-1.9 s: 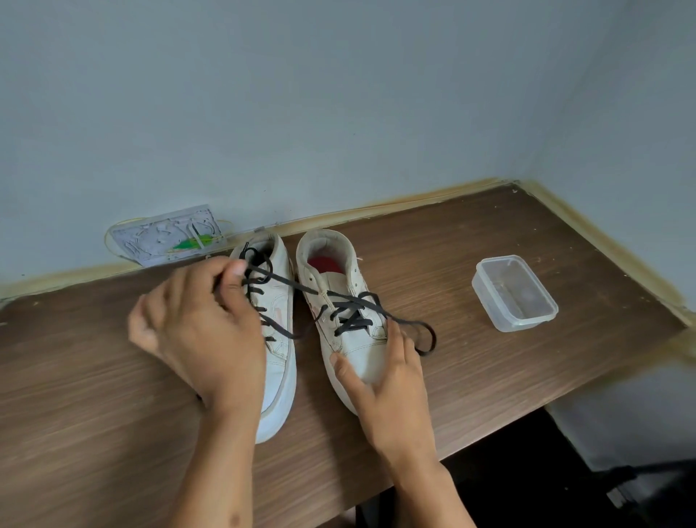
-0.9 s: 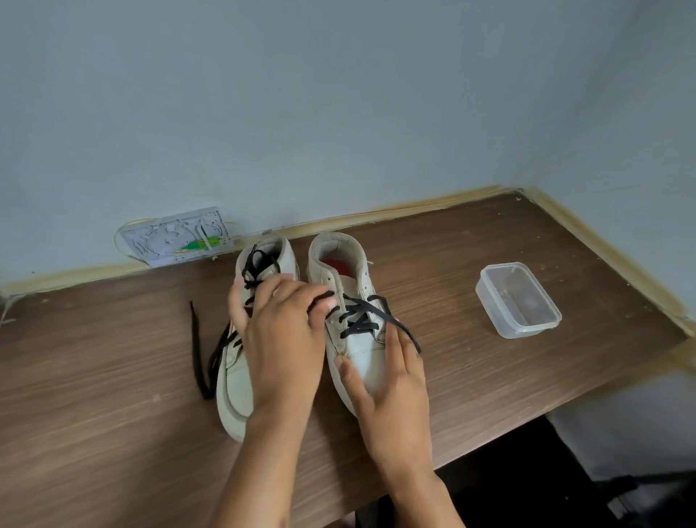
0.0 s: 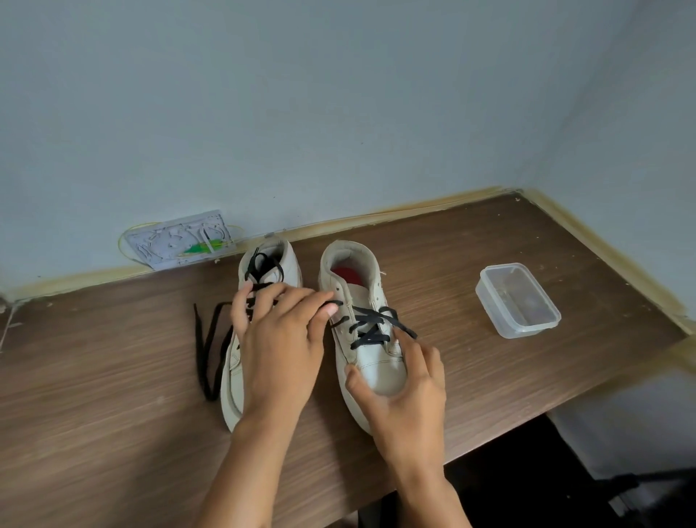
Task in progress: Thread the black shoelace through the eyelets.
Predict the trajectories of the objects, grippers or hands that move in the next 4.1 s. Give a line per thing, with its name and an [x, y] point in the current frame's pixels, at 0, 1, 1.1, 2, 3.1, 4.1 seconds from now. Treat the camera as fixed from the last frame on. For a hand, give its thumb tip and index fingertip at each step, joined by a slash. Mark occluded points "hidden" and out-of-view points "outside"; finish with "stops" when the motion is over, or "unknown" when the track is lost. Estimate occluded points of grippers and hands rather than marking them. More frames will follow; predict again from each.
white sneaker with red insole: [365, 332] [372, 338] [371, 338] [371, 338] [379, 341] [379, 341]
left hand: [329, 306]/[332, 298] [241, 291]/[252, 285] [257, 301]/[258, 287] [337, 348]/[320, 272] [392, 330]/[398, 301] [325, 305]/[335, 305]
right hand: [349, 371]/[389, 326] [350, 372]/[391, 331] [351, 372]/[393, 333] [347, 365]/[392, 333] [416, 329]/[407, 307] [416, 332]/[415, 327]

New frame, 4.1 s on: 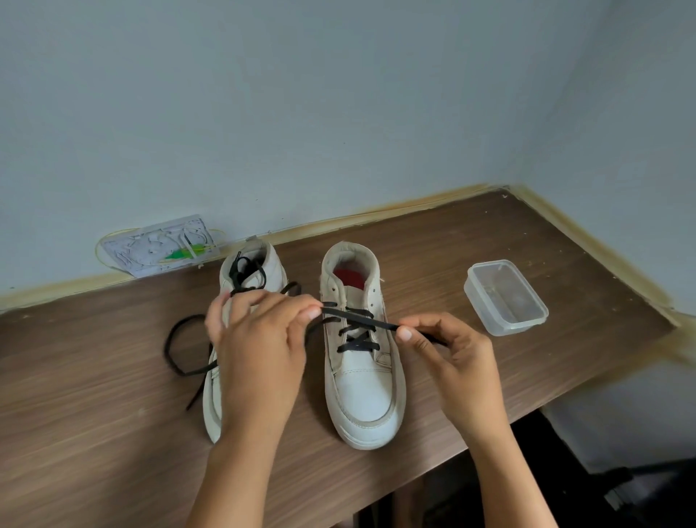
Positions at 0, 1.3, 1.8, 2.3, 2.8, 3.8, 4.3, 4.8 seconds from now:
left hand: [308, 308]/[318, 308] [359, 312]/[366, 301] [357, 319]/[366, 310] [334, 298]/[342, 273] [352, 335]/[346, 303] [387, 411]/[362, 364] [388, 410]/[361, 363] [394, 407]/[349, 346]
right hand: [401, 333]/[400, 328] [386, 297]/[389, 295] [390, 308]/[382, 299] [398, 305]/[394, 307] [429, 303]/[440, 289] [395, 307]/[393, 305] [470, 305]/[478, 300] [407, 309]/[406, 309]

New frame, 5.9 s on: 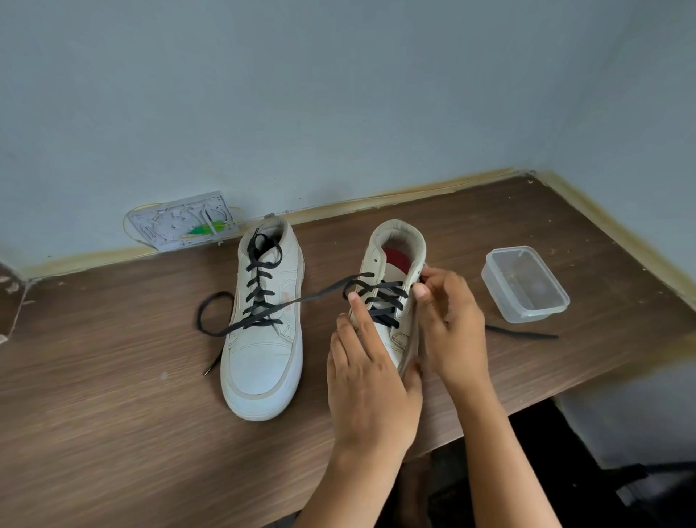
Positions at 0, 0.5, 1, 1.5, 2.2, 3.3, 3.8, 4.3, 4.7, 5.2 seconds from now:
white sneaker with red insole: [385, 310] [387, 312] [391, 318] [392, 325] stops
black shoelace: [384, 300] [386, 300] [393, 307] [394, 310] [394, 310] [395, 303] [394, 303] [392, 301] [397, 308] [402, 307]
left hand: [416, 363]/[347, 302] [410, 358]/[344, 307] [404, 338]/[354, 301] [364, 299]/[357, 284] [377, 294]/[381, 298] [363, 274]/[367, 274] [386, 293]/[383, 272] [339, 279]/[338, 267] [388, 285]/[398, 277] [396, 281]/[395, 280]
right hand: [419, 285]/[418, 292] [488, 280]/[493, 284] [421, 285]/[418, 288] [418, 283]/[414, 285] [425, 283]/[420, 287] [423, 310]/[409, 310] [400, 293]/[394, 287] [428, 293]/[416, 278] [410, 281]/[415, 267] [412, 282]/[405, 278]

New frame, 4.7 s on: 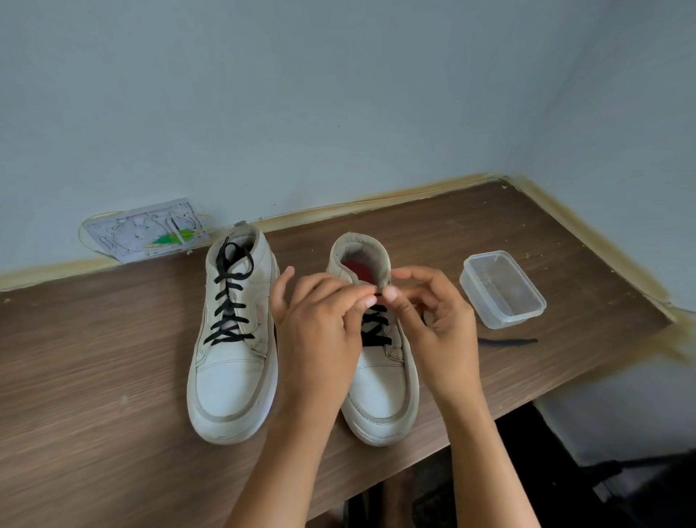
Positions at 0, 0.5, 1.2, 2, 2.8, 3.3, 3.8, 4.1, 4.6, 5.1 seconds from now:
white sneaker with red insole: [376, 337] [375, 339] [355, 345] [376, 318] [385, 317] [371, 309] stops
black shoelace: [374, 319] [379, 318] [357, 321] [370, 304] [378, 303] [364, 301] stops
left hand: [365, 295]/[375, 286] [373, 290]/[373, 289] [345, 293]/[353, 285] [344, 342]/[302, 287] [370, 340]/[314, 309] [372, 342]/[313, 310] [372, 338]/[315, 315] [372, 339]/[316, 317] stops
right hand: [387, 290]/[392, 275] [390, 291]/[383, 287] [374, 290]/[368, 288] [496, 295]/[490, 294] [491, 320]/[490, 325] [407, 302]/[413, 294] [441, 308]/[475, 292] [437, 302]/[437, 299] [417, 300]/[432, 282] [500, 307]/[510, 306]

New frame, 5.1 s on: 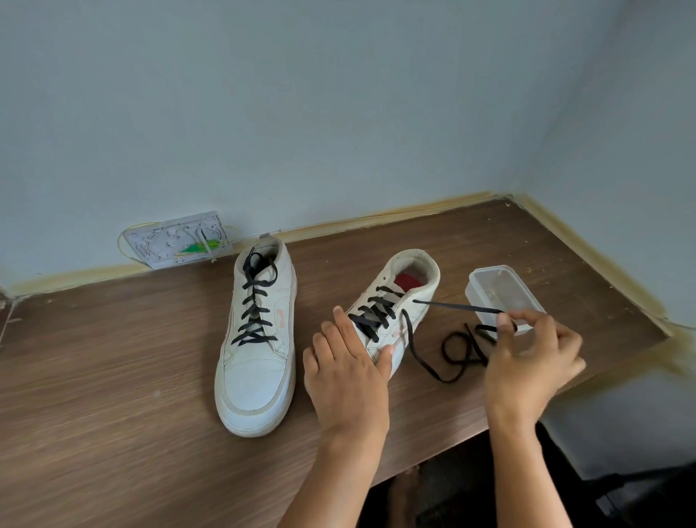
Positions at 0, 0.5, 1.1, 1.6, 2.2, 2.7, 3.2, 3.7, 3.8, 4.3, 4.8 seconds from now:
white sneaker with red insole: [384, 314] [382, 315] [377, 327] [377, 327] [377, 327] [377, 327] [400, 354] [396, 353] [394, 354] [399, 355] [402, 351]
black shoelace: [381, 309] [380, 309] [428, 310] [406, 313] [380, 315] [382, 311] [402, 332] [397, 334] [395, 335] [397, 336] [404, 329]
left hand: [385, 341]/[333, 326] [385, 343]/[333, 319] [458, 358]/[464, 374] [333, 285]/[341, 303] [348, 299]/[371, 301] [377, 306]/[375, 281] [381, 359]/[354, 321] [383, 307]/[401, 283] [380, 308]/[397, 285] [378, 307]/[376, 296] [370, 301]/[377, 301]
right hand: [503, 317]/[512, 317] [398, 367]/[402, 352] [477, 309]/[468, 297] [495, 316]/[492, 311] [405, 322]/[401, 311] [396, 316]/[391, 302] [412, 305]/[409, 296] [411, 301]/[407, 291] [408, 305]/[400, 294] [388, 299]/[386, 295] [395, 343]/[438, 333]

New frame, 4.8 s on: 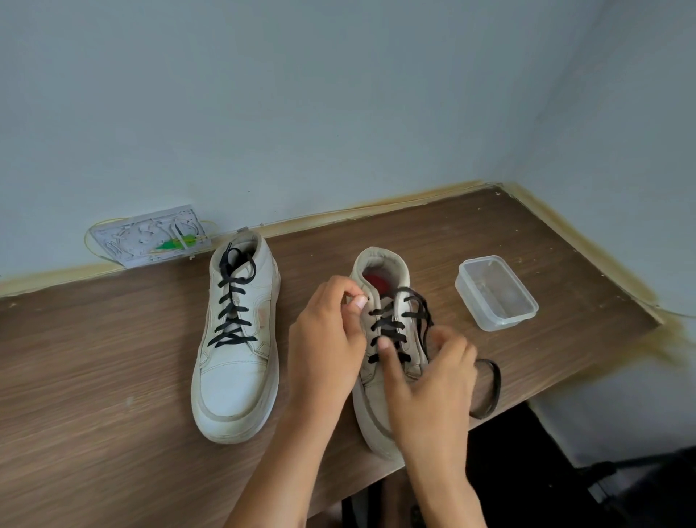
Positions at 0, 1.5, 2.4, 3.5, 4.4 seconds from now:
white sneaker with red insole: [388, 348] [369, 331] [357, 339] [351, 343] [351, 343]
black shoelace: [390, 326] [370, 312] [357, 320] [351, 321] [352, 322]
left hand: [354, 297]/[361, 297] [319, 270]/[314, 257] [330, 293]/[331, 279] [320, 287]/[324, 290] [293, 292]/[293, 282]
right hand: [381, 340]/[426, 329] [344, 351]/[404, 308] [317, 370]/[374, 333] [373, 295]/[371, 290] [388, 300]/[392, 291]

